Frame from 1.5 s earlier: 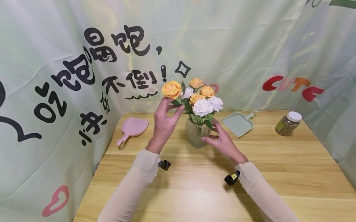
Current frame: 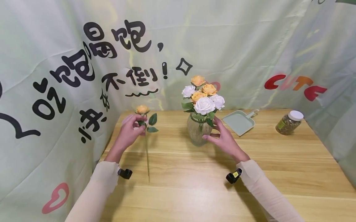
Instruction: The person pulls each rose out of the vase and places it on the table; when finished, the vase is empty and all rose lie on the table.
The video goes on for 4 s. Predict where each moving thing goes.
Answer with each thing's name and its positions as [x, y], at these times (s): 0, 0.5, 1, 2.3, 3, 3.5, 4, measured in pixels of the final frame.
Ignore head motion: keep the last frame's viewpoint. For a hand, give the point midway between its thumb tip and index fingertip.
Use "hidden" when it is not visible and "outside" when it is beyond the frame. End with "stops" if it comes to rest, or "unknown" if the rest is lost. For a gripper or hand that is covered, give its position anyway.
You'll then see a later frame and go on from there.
orange rose: [142, 111] [147, 133] stops
white rose: [204, 106] [204, 106] [204, 106] [204, 106] [205, 104] [191, 88] [140, 54]
left hand: [148, 123] [151, 143] [151, 145] [196, 120] [207, 114] [199, 99] [162, 72]

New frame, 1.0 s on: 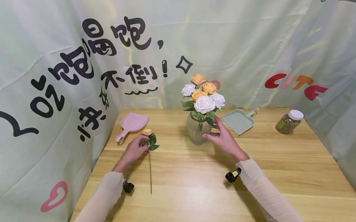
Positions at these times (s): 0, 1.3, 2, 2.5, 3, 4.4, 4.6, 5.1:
white rose: [205, 105] [205, 105] [205, 103] [192, 87] [141, 51] [169, 130] stops
left hand: [151, 143] [196, 119] [207, 113] [199, 98] [162, 71] [176, 140] [175, 139] [175, 130]

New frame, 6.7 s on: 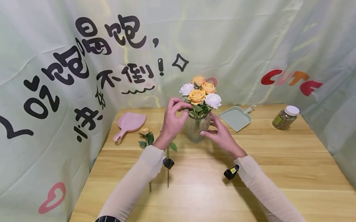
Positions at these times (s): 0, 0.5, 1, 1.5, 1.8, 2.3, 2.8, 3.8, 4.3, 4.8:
orange rose: [196, 97] [198, 96] [192, 89] [182, 80] [159, 64] [123, 69] [131, 81] [187, 126] stops
left hand: [193, 109] [199, 110] [197, 103] [191, 95] [175, 82] [143, 81] [148, 95] [192, 133] [191, 134] [195, 122]

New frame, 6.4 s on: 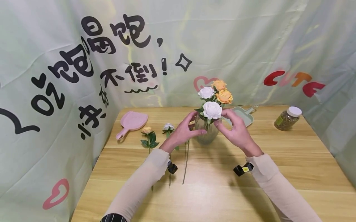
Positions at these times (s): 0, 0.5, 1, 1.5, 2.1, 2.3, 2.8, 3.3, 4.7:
white rose: [212, 110] [215, 106] [235, 90] [310, 56] [268, 95] [250, 112] [233, 128] [228, 133] [228, 133]
right hand: [218, 120] [215, 120] [227, 107] [277, 76] [264, 114] [250, 129] [236, 145] [232, 148] [226, 114]

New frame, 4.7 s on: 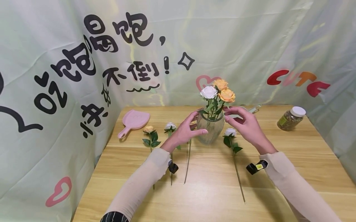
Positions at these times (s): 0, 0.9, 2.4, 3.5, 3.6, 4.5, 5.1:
orange rose: [227, 96] [232, 92] [335, 41] [267, 123] [265, 126] [257, 133] [256, 133]
right hand: [228, 114] [228, 107] [293, 70] [270, 141] [268, 144] [263, 146] [271, 122]

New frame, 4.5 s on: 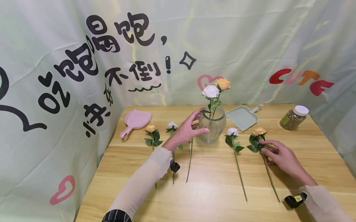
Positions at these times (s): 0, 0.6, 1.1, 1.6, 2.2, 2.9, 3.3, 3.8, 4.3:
orange rose: [222, 84] [222, 84] [222, 84] [222, 84] [227, 73] [266, 45] [327, 29] [313, 77] [290, 117]
right hand: [265, 146] [274, 121] [242, 105] [220, 106] [225, 96] [251, 74] [296, 63] [306, 102] [294, 137]

